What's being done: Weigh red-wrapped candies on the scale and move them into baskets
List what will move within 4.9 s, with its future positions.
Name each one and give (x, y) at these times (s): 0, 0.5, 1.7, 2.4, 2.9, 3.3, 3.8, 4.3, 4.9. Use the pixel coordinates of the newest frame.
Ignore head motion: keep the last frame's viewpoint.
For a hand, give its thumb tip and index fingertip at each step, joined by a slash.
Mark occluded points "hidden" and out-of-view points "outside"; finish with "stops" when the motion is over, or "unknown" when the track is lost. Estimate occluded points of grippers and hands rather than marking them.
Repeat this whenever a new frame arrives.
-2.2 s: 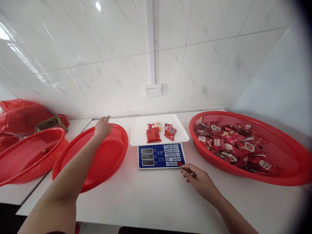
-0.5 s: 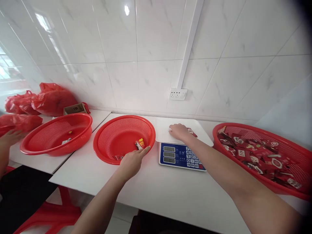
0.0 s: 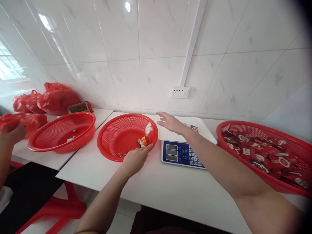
large red basket of candies: (267, 157) (267, 157) (267, 157) (267, 157) (267, 157) (267, 157) (267, 157) (271, 154) outside
red plastic basket: (128, 137) (128, 137) (125, 132) (121, 124) stops
red and white candy: (149, 129) (134, 133) stops
yellow candy packet: (180, 122) (178, 121) (115, 133) stops
red packet with white label: (195, 129) hidden (177, 127) hidden hidden hidden hidden hidden hidden
left hand: (147, 154)/(152, 144) (147, 154)/(152, 144) (141, 148)/(148, 140) (145, 135)/(145, 130) (179, 142)/(176, 134) (189, 153)/(190, 147) (201, 175)/(205, 174) (262, 155)/(247, 148) (287, 173)/(268, 154)
right hand: (161, 122)/(159, 114) (175, 122)/(174, 118) (175, 125)/(174, 120) (254, 145)/(256, 131) (263, 147)/(262, 134) (288, 136)/(286, 138) (295, 133)/(284, 136) outside outside

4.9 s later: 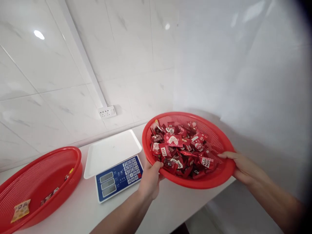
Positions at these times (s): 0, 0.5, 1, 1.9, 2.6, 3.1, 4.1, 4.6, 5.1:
large red basket of candies: (188, 149) (185, 155) (190, 151) (180, 148) stops
large red printed packet: hidden hidden hidden hidden hidden (144, 140) (116, 152) stops
red candy with gold print: hidden hidden hidden hidden (166, 142) (142, 134) (114, 195) (130, 191) (150, 186)
left hand: (163, 165)/(158, 152) (160, 168)/(155, 155) (162, 165)/(159, 155) (165, 161)/(163, 157) (134, 189)/(138, 184) (120, 174)/(126, 166) (109, 188)/(112, 187) (125, 185)/(126, 183) (148, 180)/(147, 176)
right hand: (217, 157)/(209, 143) (216, 163)/(212, 147) (221, 159)/(217, 144) unknown

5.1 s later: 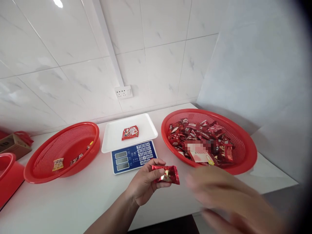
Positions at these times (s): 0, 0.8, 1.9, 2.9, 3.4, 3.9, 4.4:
red candy with gold print: (166, 174) (164, 163) (143, 165) (151, 166) (146, 170) (125, 183) (117, 192)
white sachet: hidden hidden hidden (187, 125) (172, 118) (143, 132) (143, 132)
small red candy with gold label: hidden hidden hidden hidden (176, 116) (144, 129) (113, 133)
left hand: (165, 168)/(163, 164) (163, 154)/(164, 151) (142, 156)/(144, 154) (149, 156)/(151, 154) (144, 161)/(146, 159) (119, 187)/(121, 175) (110, 196)/(113, 184)

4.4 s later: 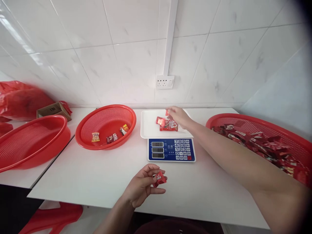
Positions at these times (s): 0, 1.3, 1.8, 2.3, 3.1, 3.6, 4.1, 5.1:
red candy with gold print: (159, 177) (170, 140) (159, 134) hidden hidden (160, 128) stops
orange-red candy: (168, 112) (170, 130) stops
left hand: (159, 179)/(158, 169) (174, 142)/(175, 143) (166, 128)/(166, 122) (173, 123)/(171, 116) (185, 131)/(184, 125) (139, 145)/(142, 144) (151, 169)/(154, 170) (183, 167)/(185, 167)
right hand: (169, 111)/(165, 110) (198, 164)/(191, 161) (199, 169)/(193, 168) (198, 171)/(192, 170) (197, 170)/(193, 169) (194, 169)/(191, 166) (193, 169)/(191, 167) (223, 138)/(216, 134)

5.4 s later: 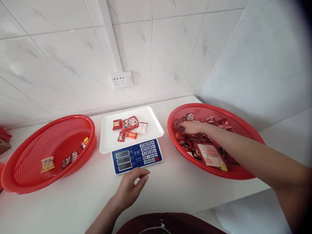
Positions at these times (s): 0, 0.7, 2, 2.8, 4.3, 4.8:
red plastic basket: (49, 153) (49, 153) (49, 153) (49, 153) (24, 144) (22, 140)
red polka-dot candy: hidden (186, 125) (144, 164) (128, 132) stops
red candy with yellow lettering: hidden (181, 121) (127, 169) (134, 188) hidden hidden
dark red candy packet: hidden (192, 113) (155, 154) (158, 172) hidden hidden
left hand: (146, 176)/(150, 175) (139, 178)/(144, 176) (127, 173)/(134, 171) (133, 190)/(139, 188) (44, 163)/(49, 156) (27, 172)/(23, 168)

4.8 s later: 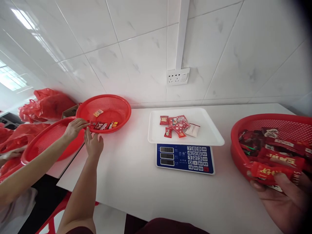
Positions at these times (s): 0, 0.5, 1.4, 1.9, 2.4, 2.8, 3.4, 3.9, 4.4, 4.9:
red plastic basket: (104, 114) (52, 146) stops
red plastic basket: (51, 140) (74, 135) (117, 127) stops
large red printed packet: (179, 122) (179, 122) (179, 122) (179, 122) (179, 122) (179, 122) (169, 120) (131, 132) stops
red candy with gold print: (168, 133) (168, 133) (170, 132) (156, 134) (139, 137) (124, 139) stops
small red candy with gold label: (164, 120) (164, 120) (164, 120) (167, 121) (144, 122) (121, 124) stops
red polka-dot candy: (179, 128) (179, 128) (179, 128) (179, 128) (179, 128) (179, 128) (164, 112) (143, 118) (124, 124) (124, 124)
red candy with yellow lettering: hidden (254, 171) (195, 199) (194, 195) (193, 193) stops
dark red candy packet: hidden (275, 174) (194, 189) (193, 185) stops

